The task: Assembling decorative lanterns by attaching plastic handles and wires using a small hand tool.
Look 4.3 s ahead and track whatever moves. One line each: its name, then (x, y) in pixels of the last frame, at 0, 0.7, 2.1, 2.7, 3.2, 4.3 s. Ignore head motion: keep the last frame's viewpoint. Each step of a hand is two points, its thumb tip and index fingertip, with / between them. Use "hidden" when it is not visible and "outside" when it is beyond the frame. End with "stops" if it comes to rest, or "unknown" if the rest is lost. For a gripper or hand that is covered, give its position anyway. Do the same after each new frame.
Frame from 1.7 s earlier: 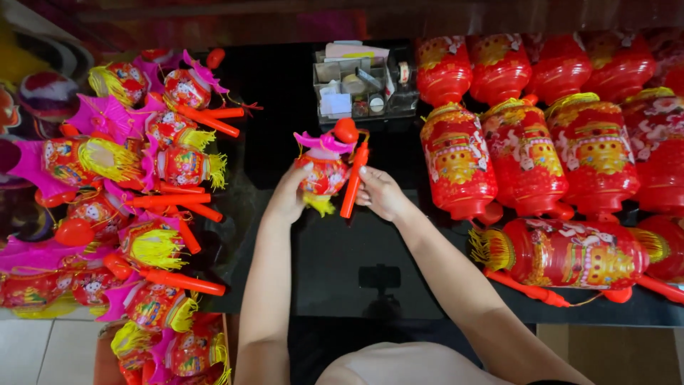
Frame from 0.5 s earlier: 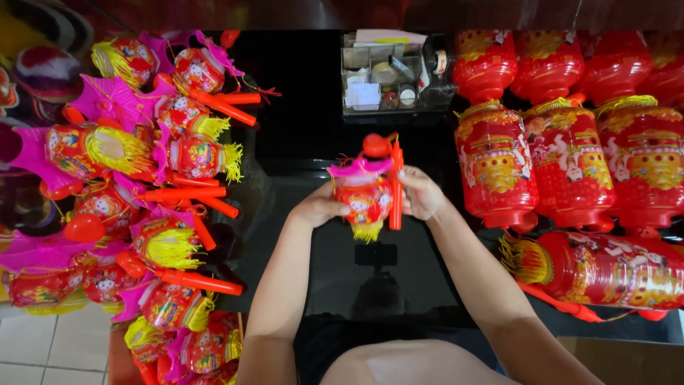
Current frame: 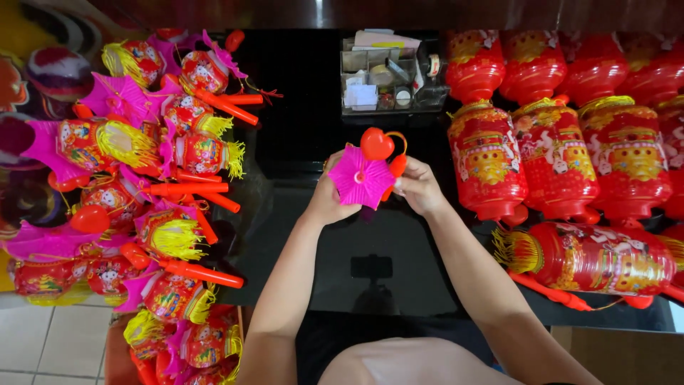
small red lantern with pink roof: (360, 179) (360, 185) (316, 200) (307, 163) stops
red plastic handle tube: (393, 176) (402, 172) (396, 196) (403, 184) (397, 182) (385, 168)
left hand: (369, 200)/(359, 161) (355, 208)/(343, 168) (295, 176)/(279, 170) (389, 150)/(393, 155) (388, 158)/(392, 148) (366, 153)/(372, 145)
right hand: (392, 181)/(390, 168) (393, 201)/(395, 195) (385, 175)/(376, 182) (395, 164)/(387, 169) (395, 160)/(381, 176) (384, 176)/(385, 170)

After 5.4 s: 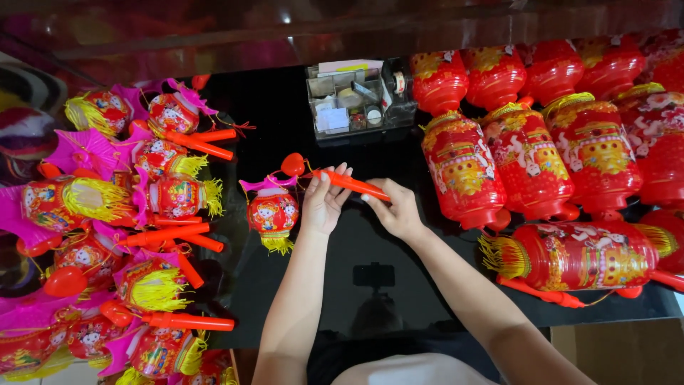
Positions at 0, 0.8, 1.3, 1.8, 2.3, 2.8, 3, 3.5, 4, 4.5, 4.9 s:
red plastic handle tube: (359, 186) (358, 189) (354, 194) (361, 207) (389, 198) (363, 262) (366, 219) (364, 182) (376, 204) (336, 193) (346, 200)
blue and white battery: hidden hidden hidden (332, 193) (348, 201) (341, 198) (344, 199) (355, 204) stops
left hand: (325, 174)/(332, 169) (327, 173)/(333, 172) (318, 168)/(328, 171) (325, 169)/(340, 172) (343, 173)/(359, 179) (333, 168)/(347, 173) (337, 170)/(350, 176) (346, 179)/(356, 181) (307, 176)/(319, 176) (307, 169)/(318, 170) (317, 173)/(324, 165)
right hand: (365, 196)/(366, 188) (371, 196)/(374, 189) (362, 202)/(362, 196) (361, 214)/(361, 199) (391, 188)/(391, 189) (367, 276)/(348, 255) (365, 229)/(364, 211) (366, 187)/(369, 177) (363, 204)/(366, 195) (347, 205)/(348, 206) (348, 206)/(354, 208)

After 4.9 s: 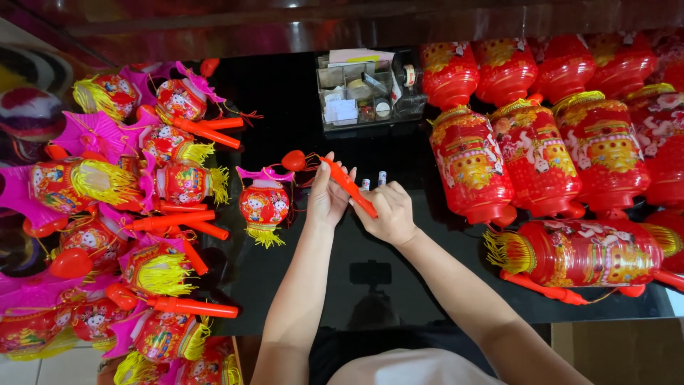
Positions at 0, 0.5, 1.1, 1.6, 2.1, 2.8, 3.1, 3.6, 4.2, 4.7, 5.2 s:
small red lantern with pink roof: (263, 204) (263, 204) (263, 204) (263, 204) (263, 204) (263, 204) (263, 204) (263, 204) (263, 204) (263, 204) (287, 245)
left hand: (324, 163)/(332, 155) (333, 162)/(334, 152) (334, 164)/(334, 153) (332, 163)/(332, 153) (331, 163)/(332, 153) (331, 163)/(332, 153) (331, 163)/(332, 153) (332, 164)/(332, 153) (333, 165)/(333, 154) (330, 171)/(328, 155) (356, 254)/(351, 223)
right hand: (355, 196)/(362, 198) (363, 190)/(366, 189) (359, 193)/(362, 190) (359, 193)/(366, 195) (358, 188)/(371, 189) (356, 190)/(368, 195) (355, 192)/(365, 183) (355, 192)/(365, 184) (353, 193)/(367, 188) (361, 190)/(357, 200) (376, 202)/(367, 203)

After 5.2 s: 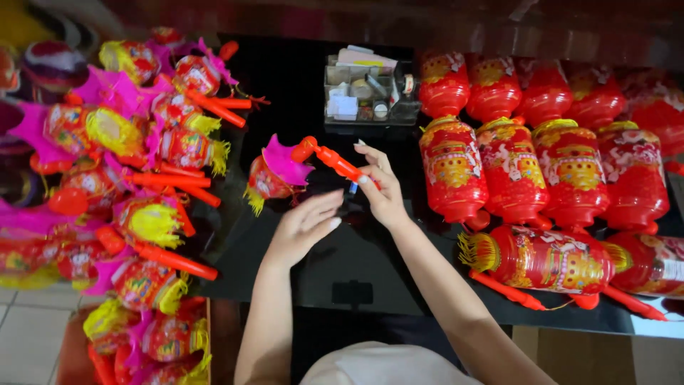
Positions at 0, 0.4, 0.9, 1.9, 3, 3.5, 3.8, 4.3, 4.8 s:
small red lantern with pink roof: (274, 175) (295, 281) (189, 344) outside stops
red plastic handle tube: (344, 167) (323, 220) (190, 296) (105, 332) stops
small red lantern with pink roof: (77, 130) hidden hidden hidden hidden (302, 211) (327, 210) (339, 214) (314, 194)
red plastic handle tube: hidden hidden hidden hidden hidden (341, 247) (371, 207) (363, 179) (370, 184)
left hand: (334, 222)/(334, 195) (285, 323)/(219, 255) (160, 375)/outside (134, 238)/(47, 245) outside (261, 219)/(285, 199) (291, 228)/(307, 214) (311, 211)/(337, 197) (284, 191)/(320, 177)
right hand: (359, 177)/(351, 179) (320, 239)/(301, 235) (198, 325)/(189, 315) (291, 206)/(284, 180) (302, 195)/(317, 160) (300, 240)/(339, 189) (323, 194)/(335, 174) (328, 185)/(330, 167) (352, 183)/(367, 154)

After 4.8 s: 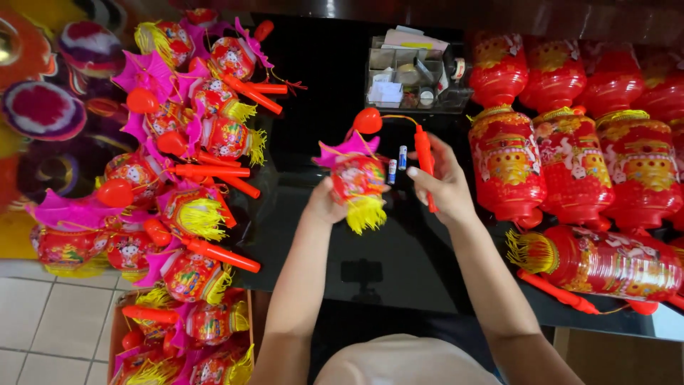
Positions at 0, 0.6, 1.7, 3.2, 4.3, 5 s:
small red lantern with pink roof: (357, 180) (360, 187) (363, 193) (361, 194) (320, 175) (320, 175)
red plastic handle tube: (426, 171) (405, 197) (416, 187) (415, 185) (416, 184) (402, 182)
left hand: (333, 177)/(369, 162) (346, 194)/(360, 173) (352, 208)/(367, 184) (350, 207)/(363, 179) (410, 169)/(410, 157) (381, 160)/(388, 155)
right hand: (407, 170)/(423, 138) (414, 189)/(393, 190) (422, 182)/(409, 203) (418, 179)/(407, 200) (408, 190)/(412, 170) (410, 194)/(414, 190)

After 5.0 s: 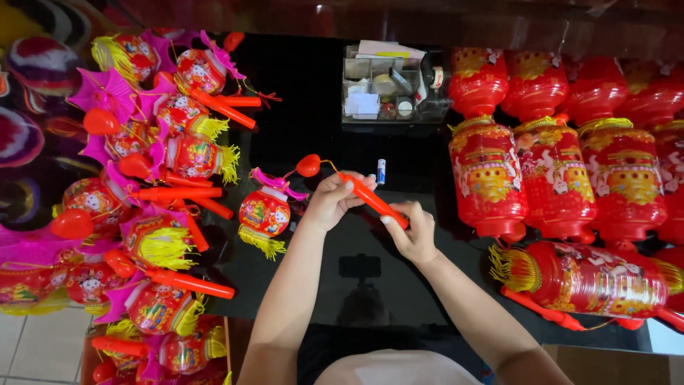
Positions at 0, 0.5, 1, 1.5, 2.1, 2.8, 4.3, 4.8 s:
red plastic handle tube: (378, 204) (378, 200) (378, 199) (375, 195) (376, 194) (376, 194) (374, 187) (350, 206)
left hand: (355, 183)/(363, 176) (352, 181)/(360, 174) (350, 176)/(359, 170) (346, 174)/(355, 167) (345, 172)/(353, 166) (345, 172)/(353, 165) (368, 192)/(355, 182) (359, 195)/(346, 190)
right hand: (386, 217)/(391, 212) (382, 213)/(395, 207) (382, 211)/(395, 210) (385, 209)/(391, 207) (385, 207)/(393, 204) (389, 206)/(384, 196) (394, 203)/(387, 182) (373, 186)/(384, 165)

